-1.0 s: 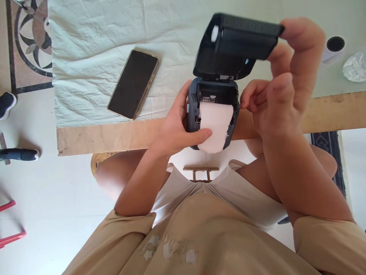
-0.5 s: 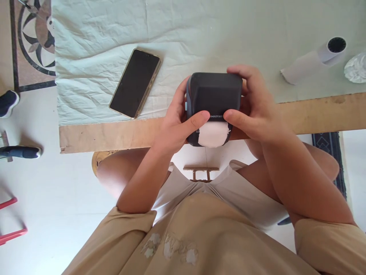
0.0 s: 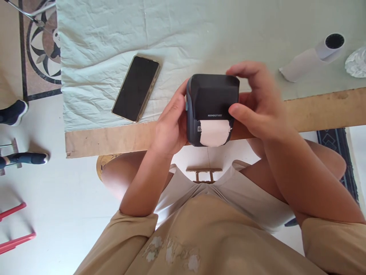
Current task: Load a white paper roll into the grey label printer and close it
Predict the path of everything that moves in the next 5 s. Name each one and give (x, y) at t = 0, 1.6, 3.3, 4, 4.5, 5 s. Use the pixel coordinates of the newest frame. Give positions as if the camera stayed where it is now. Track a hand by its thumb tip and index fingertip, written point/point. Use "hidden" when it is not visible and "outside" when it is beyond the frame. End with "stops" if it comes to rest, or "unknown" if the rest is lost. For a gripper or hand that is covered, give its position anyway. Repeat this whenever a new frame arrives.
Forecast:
white paper roll with narrow core: (215, 132) (320, 44) hidden (254, 72) stops
white paper roll with wide black core: (313, 58) hidden (250, 86) (215, 118) (217, 137) (213, 137)
left hand: (186, 80)/(199, 81) (193, 99)/(196, 79) (196, 104)/(195, 81) (208, 122)/(196, 80) (206, 145)/(199, 82) (206, 119)/(204, 80)
right hand: (221, 113)/(223, 77) (307, 49)/(296, 26) (236, 105)/(229, 68) (225, 129)/(221, 118) (226, 106)/(223, 87) (211, 125)/(217, 78)

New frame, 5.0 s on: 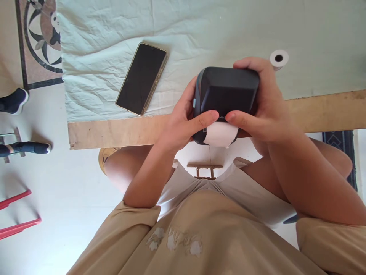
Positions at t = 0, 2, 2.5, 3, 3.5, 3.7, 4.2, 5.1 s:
grey label printer: (223, 103) (216, 98) stops
white paper roll with narrow core: (277, 61) (277, 61) (277, 61) (284, 53) (239, 91) (228, 97) (232, 93) (217, 91)
white paper roll with wide black core: (221, 134) (353, 49) (337, 49) stops
left hand: (218, 115)/(215, 73) (197, 84)/(208, 91) (205, 85)/(215, 85) (205, 85)/(212, 87) (205, 88)/(210, 93) (207, 86)/(212, 92) (205, 84)/(212, 89) (202, 87)/(210, 83)
right hand: (220, 121)/(230, 70) outside (313, 62)/outside (280, 67)/outside (240, 96)/(231, 85) (224, 94)/(222, 102) (234, 102)/(235, 97) (222, 111)/(226, 78)

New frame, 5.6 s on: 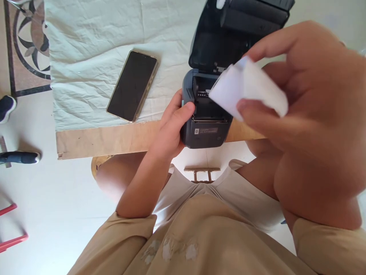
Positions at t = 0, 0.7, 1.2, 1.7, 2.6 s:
white paper roll with narrow core: (243, 88) (221, 98) (212, 116) (211, 129) (212, 136)
left hand: (183, 91)/(201, 93) (192, 92)/(199, 93) (205, 112)/(196, 91) (206, 115)/(196, 90) (201, 100)/(200, 87)
right hand: (234, 101)/(233, 70) (223, 102)/(225, 100) (223, 140)/(218, 132) unknown

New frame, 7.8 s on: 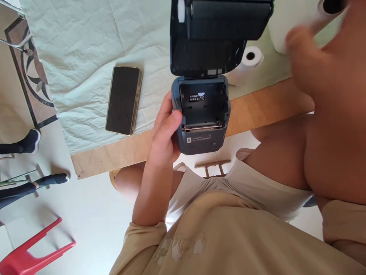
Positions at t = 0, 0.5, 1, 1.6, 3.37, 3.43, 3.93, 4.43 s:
white paper roll with wide black core: hidden hidden hidden (271, 66) (245, 84) (215, 105) (196, 121) (198, 128)
left hand: (169, 103)/(188, 93) (170, 106)/(188, 88) (169, 106)/(187, 89) (170, 107)/(189, 91) (170, 112)/(187, 90) (171, 113)/(187, 90) (169, 115)/(189, 91) (198, 141)/(187, 87)

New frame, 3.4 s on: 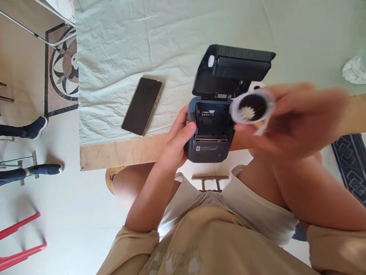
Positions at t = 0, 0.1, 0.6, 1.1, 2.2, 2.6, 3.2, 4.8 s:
white paper roll with wide black core: (252, 109) (228, 120) (213, 130) (214, 135) (212, 150) (213, 150) (209, 152) (334, 67)
left hand: (187, 121)/(202, 106) (187, 122)/(202, 105) (186, 123)/(204, 106) (206, 149)/(202, 103) (206, 134)/(203, 104) (202, 130)/(202, 106) (182, 119)/(191, 115) (185, 110)/(204, 103)
right hand: (223, 128)/(236, 120) (221, 127)/(231, 124) (221, 135)/(223, 143) (256, 115)/(304, 50) (218, 135)/(220, 100) (216, 133)/(219, 99) (218, 145)/(224, 101) (297, 80)/(309, 59)

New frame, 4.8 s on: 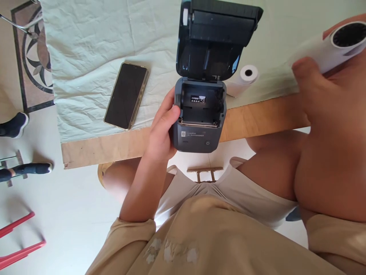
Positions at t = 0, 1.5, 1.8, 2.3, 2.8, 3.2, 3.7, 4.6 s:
white paper roll with narrow core: (242, 80) (203, 100) (202, 103) (202, 109) (206, 122) (203, 136) (202, 144) (201, 141)
white paper roll with wide black core: (329, 47) (307, 60) stops
left hand: (169, 98)/(190, 90) (170, 107)/(186, 93) (170, 110)/(183, 90) (172, 115)/(185, 89) (194, 145)/(183, 85) (192, 139)/(186, 90) (185, 135)/(186, 90) (156, 106)/(184, 98)
right hand: (290, 65)/(303, 40) (216, 103)/(205, 108) (209, 103)/(206, 110) (214, 109)/(206, 118) unknown

